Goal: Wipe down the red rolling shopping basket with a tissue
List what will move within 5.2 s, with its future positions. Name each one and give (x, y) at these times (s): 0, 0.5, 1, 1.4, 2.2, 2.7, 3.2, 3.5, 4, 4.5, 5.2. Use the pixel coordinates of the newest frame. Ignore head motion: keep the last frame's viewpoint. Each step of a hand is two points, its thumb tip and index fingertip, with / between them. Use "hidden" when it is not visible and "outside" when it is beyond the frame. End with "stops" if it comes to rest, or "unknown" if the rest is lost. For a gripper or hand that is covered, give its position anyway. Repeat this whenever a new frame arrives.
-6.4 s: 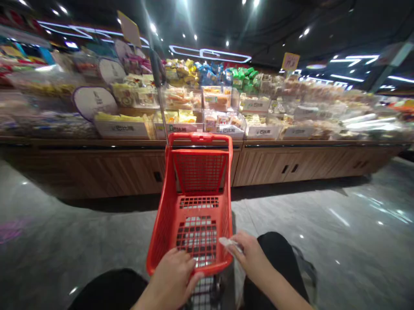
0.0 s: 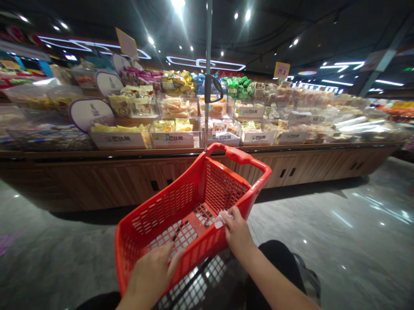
red rolling shopping basket: (192, 218) (192, 216) (188, 214) (186, 214) (182, 216) (182, 216) (181, 215) (181, 215) (182, 215) (180, 208) (180, 208)
white tissue: (221, 219) (239, 202) (252, 197) (249, 200) (231, 210) (241, 202) (249, 199) (261, 192) (258, 194) (246, 211) (239, 194)
left hand: (180, 250)/(176, 250) (199, 232)/(192, 242) (192, 234)/(185, 244) (187, 235)/(180, 245) (177, 241)/(170, 248) (175, 240)/(169, 246) (168, 240)/(163, 244) (164, 240)/(161, 244) (193, 232)/(189, 219) (231, 221)/(229, 210) (227, 229)/(225, 219)
right hand: (226, 222)/(218, 217) (240, 206)/(233, 200) (252, 199)/(246, 193) (249, 203)/(242, 196) (235, 218)/(226, 212) (241, 209)/(233, 205) (249, 205)/(243, 202) (262, 197)/(256, 193) (262, 198)/(254, 197) (250, 217)/(242, 216) (245, 196)/(240, 202)

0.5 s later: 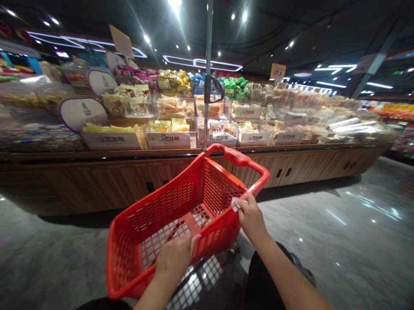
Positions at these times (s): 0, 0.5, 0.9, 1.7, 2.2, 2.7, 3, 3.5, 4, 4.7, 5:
red rolling shopping basket: (188, 218) (184, 216) (181, 216) (178, 219) (177, 218) (176, 218) (176, 218) (177, 218) (175, 211) stops
white tissue: (236, 203) (249, 198) (246, 201) (228, 211) (237, 203) (245, 200) (257, 193) (254, 195) (242, 212) (236, 196) (238, 216)
left hand: (195, 235)/(188, 245) (188, 237)/(181, 247) (182, 239)/(175, 249) (172, 245)/(165, 252) (170, 244)/(164, 250) (163, 244)/(158, 248) (159, 244)/(156, 248) (189, 235)/(185, 221) (228, 223)/(226, 212) (223, 231)/(221, 221) (223, 235)/(221, 223)
right hand: (237, 207)/(230, 201) (249, 200)/(243, 194) (246, 204)/(238, 197) (232, 219)/(223, 214) (237, 211)/(230, 207) (246, 207)/(239, 203) (259, 198)/(252, 194) (258, 199)/(250, 198) (247, 218)/(238, 218) (241, 198)/(236, 203) (243, 210)/(237, 215)

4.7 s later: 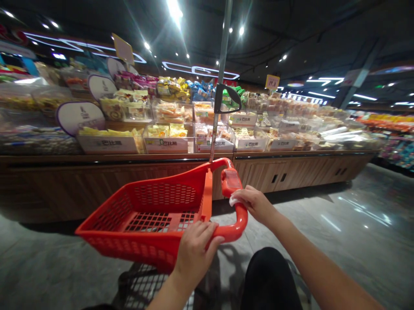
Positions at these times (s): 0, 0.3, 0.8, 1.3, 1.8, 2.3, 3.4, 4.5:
white tissue: (234, 201) (236, 221) (241, 222) (241, 221) (236, 208) (224, 210) (221, 198) (234, 194)
left hand: (221, 236)/(219, 226) (221, 240)/(219, 228) (217, 246)/(215, 233) (210, 254)/(209, 239) (201, 275)/(198, 242) (228, 261)/(227, 240) (227, 265)/(225, 244) (221, 269)/(221, 247)
right hand: (238, 203)/(234, 208) (240, 215)/(235, 220) (250, 226)/(241, 225) (249, 225)/(240, 223) (244, 216)/(233, 214) (231, 219)/(219, 225) (227, 199)/(217, 203) (241, 200)/(227, 199)

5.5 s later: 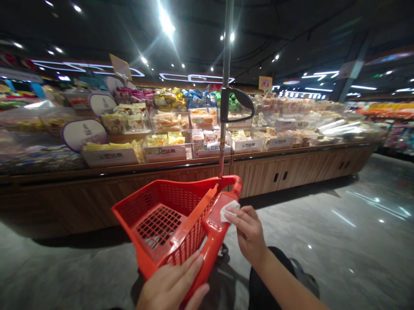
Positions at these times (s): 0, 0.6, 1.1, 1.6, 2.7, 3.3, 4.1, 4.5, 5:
white tissue: (229, 211) (222, 225) (215, 224) (231, 195) (213, 209) (233, 204) (221, 228) (235, 219) (235, 221)
right hand: (238, 223)/(223, 216) (234, 235)/(216, 227) (222, 231)/(208, 229) (236, 199)/(223, 197) (218, 216)/(205, 211) (237, 215)/(223, 206) (229, 240)/(214, 227) (241, 230)/(225, 219) (241, 231)/(226, 224)

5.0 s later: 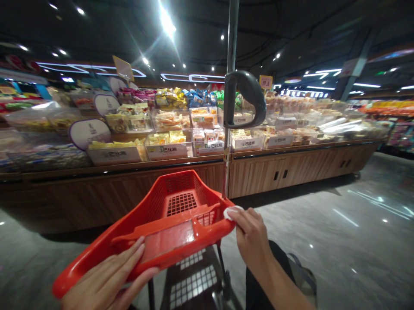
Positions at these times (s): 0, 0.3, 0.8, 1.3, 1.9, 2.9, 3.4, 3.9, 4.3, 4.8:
red rolling shopping basket: hidden hidden (179, 217) (181, 214) (182, 211) (183, 209) (185, 208) (189, 207) (186, 212) (182, 213)
white tissue: (232, 213) (222, 225) (214, 232) (204, 227) (196, 219) (191, 237) (208, 234) (241, 212) (229, 232) (227, 222)
right hand: (238, 222)/(224, 215) (231, 233)/(217, 225) (221, 245)/(205, 236) (210, 247)/(192, 232) (198, 228)/(200, 233) (192, 257)/(185, 252) (215, 251)/(203, 244) (243, 220)/(235, 213) (234, 243)/(223, 242) (232, 230)/(221, 232)

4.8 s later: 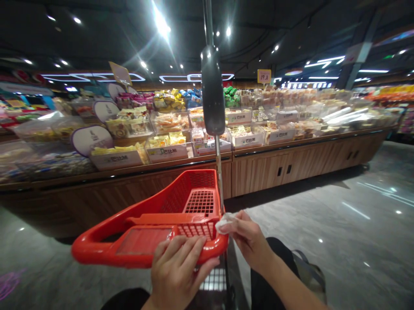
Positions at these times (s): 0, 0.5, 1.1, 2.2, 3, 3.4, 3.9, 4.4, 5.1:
red rolling shopping basket: (179, 215) (186, 212) (193, 209) (196, 208) (193, 210) (193, 210) (202, 210) stops
white tissue: (226, 222) (223, 232) (216, 240) (215, 227) (210, 220) (208, 223) (208, 219) (204, 219) (174, 218)
left hand: (212, 254)/(206, 241) (205, 257)/(202, 240) (196, 257)/(196, 237) (170, 258)/(175, 234) (187, 244)/(184, 242) (184, 246)/(182, 244) (179, 239)/(176, 236) (167, 241)/(165, 231) (171, 234)/(170, 233)
right hand: (231, 230)/(220, 232) (229, 244)/(217, 245) (223, 254)/(209, 253) (218, 237)/(208, 232) (209, 228)/(200, 223) (210, 230)/(199, 227) (211, 226)/(200, 222) (205, 227)/(193, 224) (179, 222)/(172, 223)

